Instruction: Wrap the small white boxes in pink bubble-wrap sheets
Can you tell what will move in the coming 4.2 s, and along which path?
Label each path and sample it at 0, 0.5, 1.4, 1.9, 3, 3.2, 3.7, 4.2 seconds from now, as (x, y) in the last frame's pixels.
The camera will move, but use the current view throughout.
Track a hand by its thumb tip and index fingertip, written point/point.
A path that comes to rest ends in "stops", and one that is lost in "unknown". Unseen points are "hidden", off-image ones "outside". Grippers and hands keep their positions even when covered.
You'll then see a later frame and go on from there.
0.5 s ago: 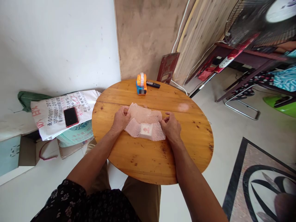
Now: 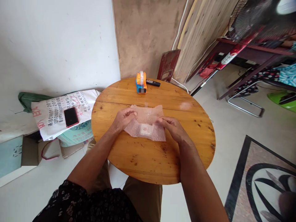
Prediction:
pink bubble-wrap sheet: (146, 122) (144, 130) (145, 125) (144, 130) (145, 128) (144, 129) (142, 129) (141, 127)
left hand: (137, 113)/(136, 114) (135, 123)/(137, 119) (135, 124)/(142, 114) (136, 130)/(145, 112) (143, 140)/(148, 120) (144, 140)/(149, 119) (134, 118)/(132, 111) (134, 113)/(138, 108)
right hand: (160, 118)/(157, 126) (155, 129)/(157, 135) (155, 122)/(154, 119) (153, 124)/(150, 119) (159, 126)/(154, 120) (150, 124)/(148, 118) stops

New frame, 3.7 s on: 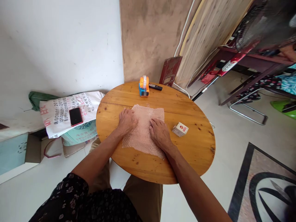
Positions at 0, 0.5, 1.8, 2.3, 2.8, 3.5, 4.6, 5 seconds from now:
small white box with red logo: (180, 129) (180, 129) (180, 129) (181, 130) (148, 128) stops
left hand: (136, 120)/(134, 113) (137, 115)/(140, 111) (144, 135)/(145, 126) (143, 136)/(145, 126) (138, 125)/(145, 114) (138, 124)/(145, 117) (139, 149)/(142, 136) (137, 135)/(140, 136)
right hand: (151, 127)/(149, 121) (151, 127)/(149, 121) (155, 125)/(153, 120) (179, 133)/(182, 127) (150, 133)/(147, 121) (149, 133)/(149, 125) (158, 120)/(159, 110) (160, 118)/(158, 111)

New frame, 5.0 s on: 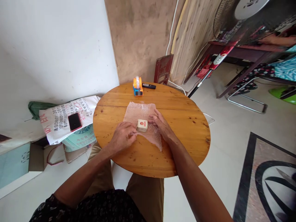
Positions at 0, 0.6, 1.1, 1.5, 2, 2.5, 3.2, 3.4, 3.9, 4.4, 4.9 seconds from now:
pink bubble-wrap sheet: (143, 124) (143, 118) (142, 117) (142, 115) (140, 116) (141, 116) (141, 115) (142, 114) (146, 115) (149, 118) (148, 117)
left hand: (133, 132)/(135, 133) (138, 121)/(134, 122) (139, 121)/(135, 121) (139, 120)/(134, 121) (127, 121)/(124, 119) (132, 122)/(126, 123) (133, 121)/(131, 121) (135, 120)/(134, 119) (141, 121)/(141, 121) (142, 124)/(143, 122) (143, 123)/(144, 123)
right hand: (153, 115)/(152, 108) (151, 121)/(151, 117) (153, 123)/(152, 115) (141, 126)/(140, 123) (141, 127)/(139, 121) (141, 126)/(137, 122) (141, 127)/(136, 122) (140, 127)/(136, 122) (143, 128)/(141, 118) (159, 119)/(162, 115) (154, 122)/(157, 114)

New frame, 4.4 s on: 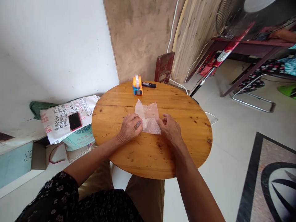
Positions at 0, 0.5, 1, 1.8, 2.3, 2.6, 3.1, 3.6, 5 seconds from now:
pink bubble-wrap sheet: (148, 118) (147, 117) (143, 114) (140, 113) (143, 115) (143, 115) (144, 116) (145, 116) (146, 118)
left hand: (140, 124)/(141, 122) (142, 123)/(143, 123) (143, 123)/(143, 122) (141, 123)/(141, 118) (139, 124)/(142, 120) (139, 125)/(143, 120) (140, 126)/(147, 119) stops
right hand: (158, 119)/(162, 115) (153, 121)/(156, 114) (145, 119)/(148, 109) (146, 125)/(143, 112) (151, 113)/(141, 110) (152, 112)/(147, 112) (149, 112)/(145, 105) (148, 104)/(150, 100) (149, 107)/(152, 104)

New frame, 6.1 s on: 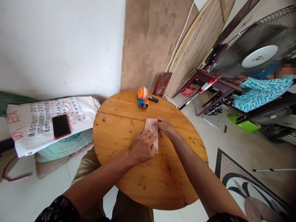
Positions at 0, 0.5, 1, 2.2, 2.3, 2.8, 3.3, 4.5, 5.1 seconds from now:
pink bubble-wrap sheet: (152, 133) (152, 132) (153, 131) (151, 144) (151, 144) (152, 147) (150, 144) stops
left hand: (152, 146)/(158, 140) (151, 145)/(157, 142) (150, 144)/(154, 140) (147, 144)/(151, 137) (145, 148)/(151, 137) (148, 150)/(151, 143) (150, 142)/(147, 144) (151, 145)/(151, 133) (151, 148)/(152, 138)
right hand: (150, 123)/(155, 123) (151, 119)/(151, 119) (154, 119)/(152, 118) (153, 151)/(148, 148) (152, 152)/(148, 148) (158, 145)/(154, 143) (155, 140)/(150, 131) (156, 141)/(155, 126) (158, 137)/(156, 131)

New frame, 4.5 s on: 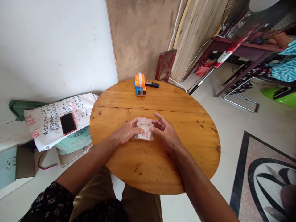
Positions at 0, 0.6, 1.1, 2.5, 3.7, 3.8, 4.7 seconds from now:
pink bubble-wrap sheet: (144, 129) (144, 131) (146, 135) (145, 133) (142, 133) stops
left hand: (146, 132)/(147, 120) (145, 134)/(147, 125) (147, 139)/(149, 129) (146, 134)/(146, 127) (143, 129)/(142, 128) (141, 129)/(141, 128) (140, 127)/(141, 128)
right hand: (151, 127)/(152, 113) (153, 123)/(152, 117) (149, 126)/(148, 123) (151, 123)/(152, 124) (147, 129)/(142, 129) stops

